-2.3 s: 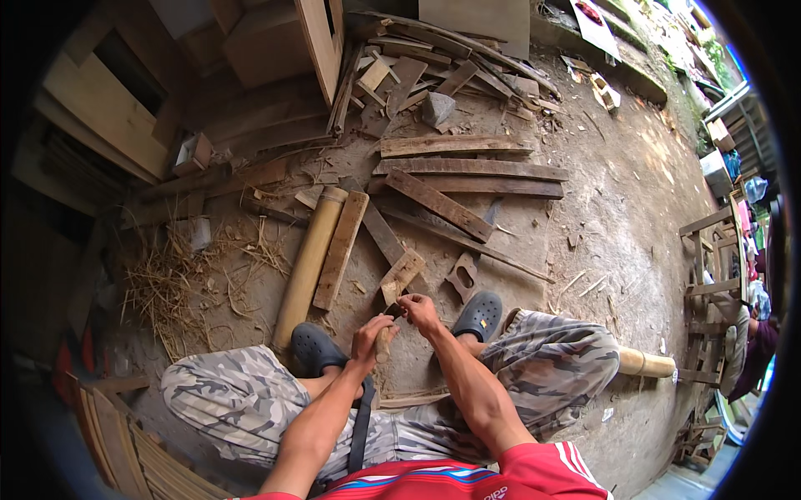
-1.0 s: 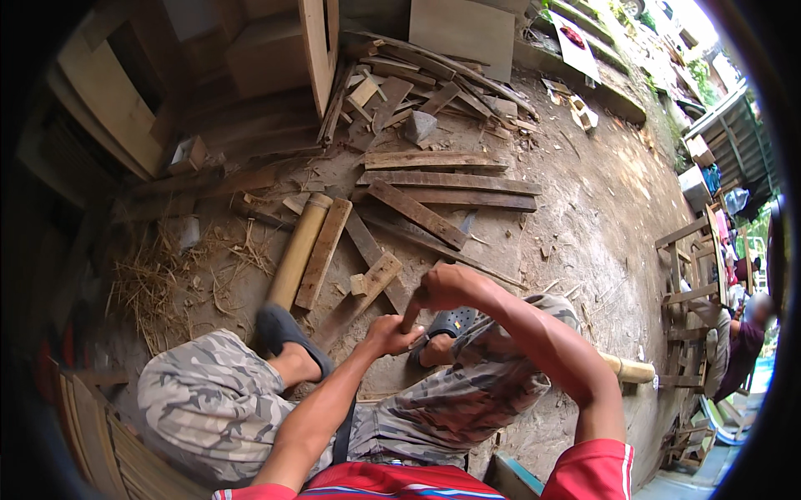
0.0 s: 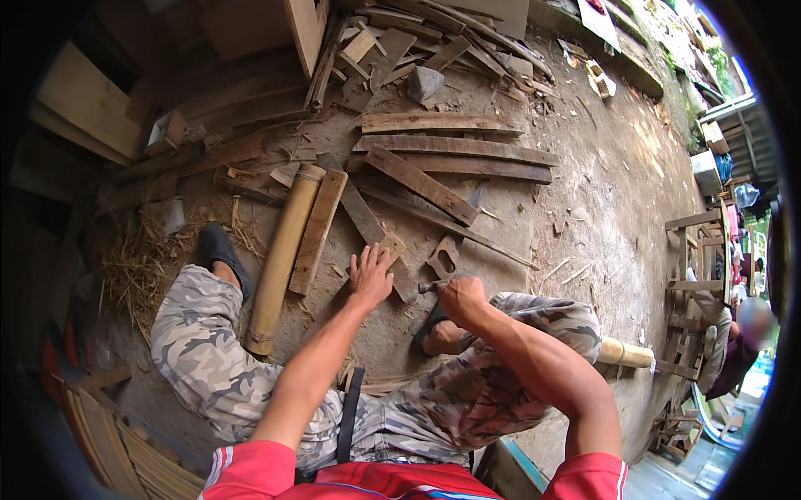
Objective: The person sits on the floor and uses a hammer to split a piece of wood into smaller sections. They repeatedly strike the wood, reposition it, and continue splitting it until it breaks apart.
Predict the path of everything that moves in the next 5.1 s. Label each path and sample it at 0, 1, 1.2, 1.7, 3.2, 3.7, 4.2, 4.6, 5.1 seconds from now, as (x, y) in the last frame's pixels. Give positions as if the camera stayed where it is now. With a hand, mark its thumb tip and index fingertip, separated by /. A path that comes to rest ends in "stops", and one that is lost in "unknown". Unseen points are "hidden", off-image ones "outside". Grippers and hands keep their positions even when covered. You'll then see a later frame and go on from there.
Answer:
claw hammer with wooden handle: (438, 286) (425, 303) (426, 304) (425, 307) (433, 309) (437, 306) stops
long brown wooden plank: (359, 287) (346, 291) (348, 285) (350, 290) (359, 314) (360, 318) (354, 312) stops
left hand: (390, 276)/(385, 248) (364, 280)/(362, 268) (369, 275)/(368, 265) (371, 280)/(353, 266) (374, 309)/(356, 303) (381, 318)/(362, 305) (376, 310)/(347, 291) (374, 310)/(351, 291) (369, 318)/(344, 290)
right hand: (449, 300)/(452, 303) (439, 318)/(438, 314) (440, 318)/(439, 314) (441, 319)/(440, 315) (448, 316)/(449, 315) (456, 317)/(460, 313) (455, 319)/(463, 312) (454, 317)/(465, 311) (454, 310)/(461, 315)

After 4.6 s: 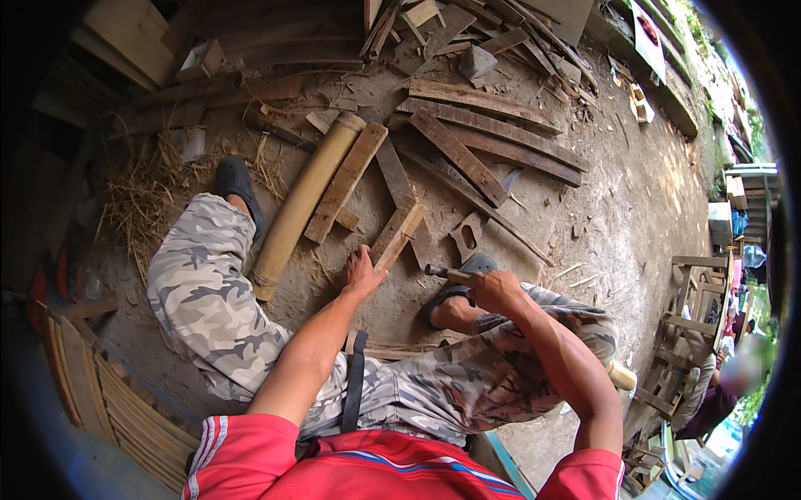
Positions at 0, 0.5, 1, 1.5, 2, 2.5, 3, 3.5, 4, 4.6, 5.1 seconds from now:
claw hammer with wooden handle: (457, 276) (457, 274) (447, 276) (482, 256) (436, 251) (435, 251) (429, 258) (428, 249) (448, 237) (416, 246) (417, 236)
long brown wooden plank: (365, 274) (364, 274) (365, 285) stops
left hand: (386, 273)/(366, 249) (380, 280)/(359, 247) (384, 296)/(378, 259) (392, 288)/(380, 260) (393, 292)/(379, 266) (393, 292)/(378, 265) (392, 292)/(378, 266) (394, 294)/(380, 268) (389, 294)/(375, 265) stops
right hand: (471, 293)/(481, 289) (470, 286)/(475, 293) (448, 279)/(450, 289) (473, 268)/(483, 265) (434, 270)/(443, 264) (434, 270)/(442, 263) (428, 276)/(436, 270) (429, 272)/(437, 266) (443, 258)/(451, 246) (420, 265)/(429, 260) (419, 256)/(427, 251)

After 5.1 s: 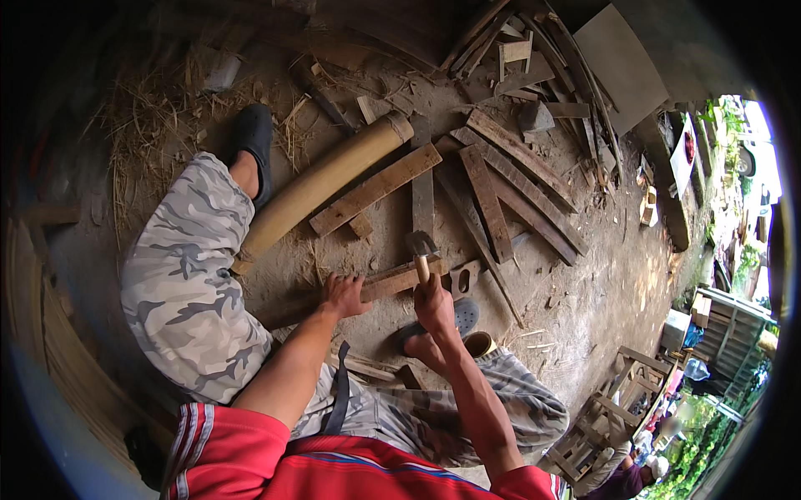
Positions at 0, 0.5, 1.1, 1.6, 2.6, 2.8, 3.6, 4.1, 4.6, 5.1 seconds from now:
claw hammer with wooden handle: (423, 266) (412, 264) (431, 266) (429, 279) (415, 277) (431, 273) (440, 263) (418, 243) (440, 279) (445, 283)
right hand: (419, 287)/(427, 284) (410, 286)/(421, 281) (420, 281)/(429, 276) (415, 292)/(423, 287) (415, 294)/(422, 290) (422, 293)/(433, 285) (434, 286)/(441, 281) (423, 268)/(430, 263) (435, 303)/(444, 298) (439, 304)/(447, 300)

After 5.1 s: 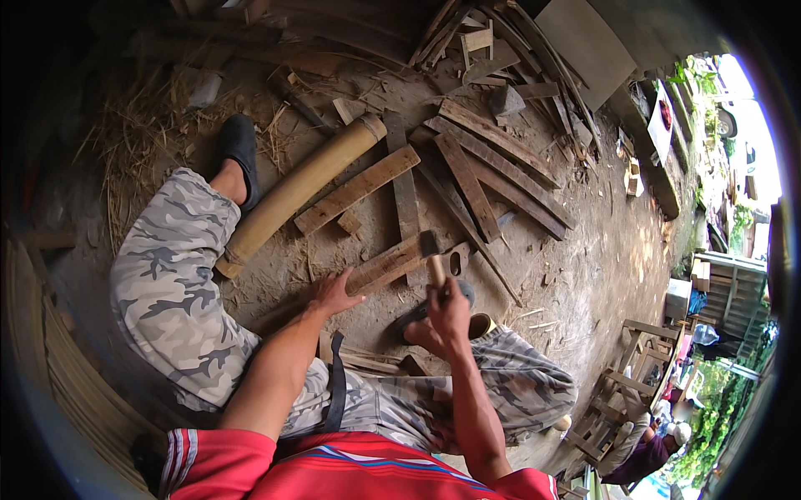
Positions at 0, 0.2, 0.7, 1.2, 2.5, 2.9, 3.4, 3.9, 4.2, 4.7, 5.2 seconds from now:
claw hammer with wooden handle: (436, 267) (479, 261) (535, 257) (540, 277) (417, 250) (401, 242) (415, 234) (393, 245) (406, 231) (419, 247) (413, 235)
long brown wooden plank: (339, 287) (349, 263) (421, 241) (425, 202) (300, 170) (298, 160) (268, 168) (268, 180) (274, 176) (261, 186) (247, 194)
left hand: (364, 301)/(350, 266) (368, 276)/(351, 241) (411, 258)/(424, 223) (397, 215)/(345, 179) (329, 159)/(303, 151) (339, 158)/(291, 144) (294, 158)/(266, 153) (297, 163)/(270, 154) (307, 158)/(280, 147) (278, 165)/(253, 160) (246, 168)/(230, 172)
right hand: (432, 289)/(440, 285) (465, 271)/(471, 277) (524, 250)/(520, 246) (544, 257)/(535, 250) (401, 264)/(411, 266) (392, 260)/(402, 256) (400, 251)/(407, 251) (382, 260)/(391, 261) (394, 245)/(398, 246) (404, 249)/(400, 257) (398, 238)/(393, 246)

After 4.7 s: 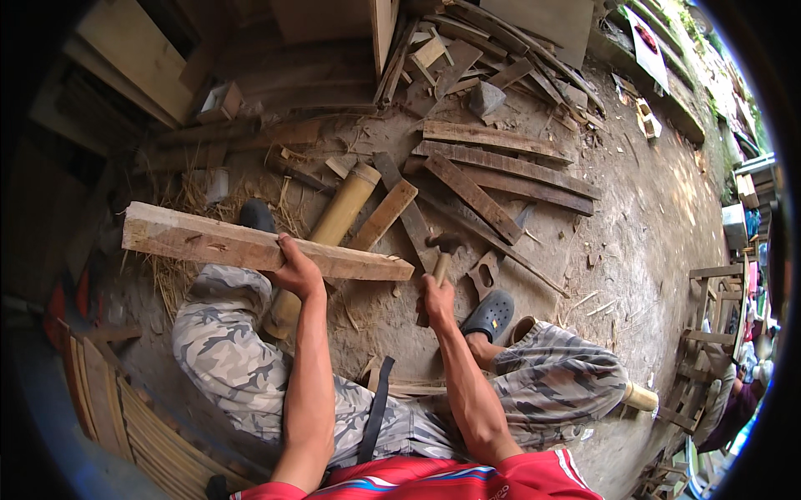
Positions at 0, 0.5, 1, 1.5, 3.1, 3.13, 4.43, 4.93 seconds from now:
claw hammer with wooden handle: (441, 267) (430, 258) (443, 260) (420, 272) (401, 287) (402, 286) (477, 272) (506, 273)
long brown wooden plank: (278, 252) (274, 261) (272, 264) (277, 257) (269, 273) (268, 274) (283, 260) (372, 270)
left hand: (284, 234)/(267, 234) (265, 241)/(257, 247) (261, 247)/(256, 253) (265, 237)/(256, 246) (263, 261)/(259, 265) (264, 259)/(259, 262) (261, 232)/(262, 238) (326, 252)/(334, 262)
right hand: (426, 274)/(426, 281) (416, 265)/(416, 273) (425, 261)/(423, 271) (399, 279)/(401, 285) (395, 289)/(398, 293) (392, 291)/(395, 296) (465, 271)/(463, 280) (497, 266)/(489, 279)

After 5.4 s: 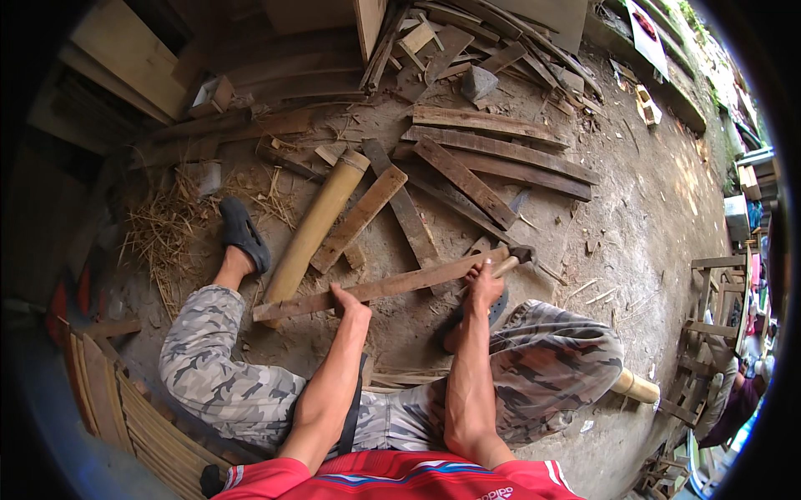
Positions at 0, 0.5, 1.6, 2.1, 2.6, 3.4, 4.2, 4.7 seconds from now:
claw hammer with wooden handle: (502, 266) (477, 272) (503, 278) (479, 287) (470, 291) (459, 295) (445, 290) (521, 290)
long brown wooden plank: (379, 287) (372, 300) (378, 310) (382, 321) (381, 322) (379, 321) (381, 319) (375, 306)
left hand: (333, 281)/(342, 286) (319, 304)/(335, 311) (387, 324)/(379, 301) (393, 331)/(386, 310) (391, 333)/(386, 313) (391, 331)/(386, 311) (390, 331)/(384, 309) (386, 318)/(377, 294)
right hand: (490, 258)/(484, 265) (463, 272)/(462, 274) (488, 284)/(486, 285) (467, 303)/(476, 307) (450, 302)/(455, 309) (453, 311)/(461, 309) (448, 307)/(453, 303) (511, 310)/(522, 320)

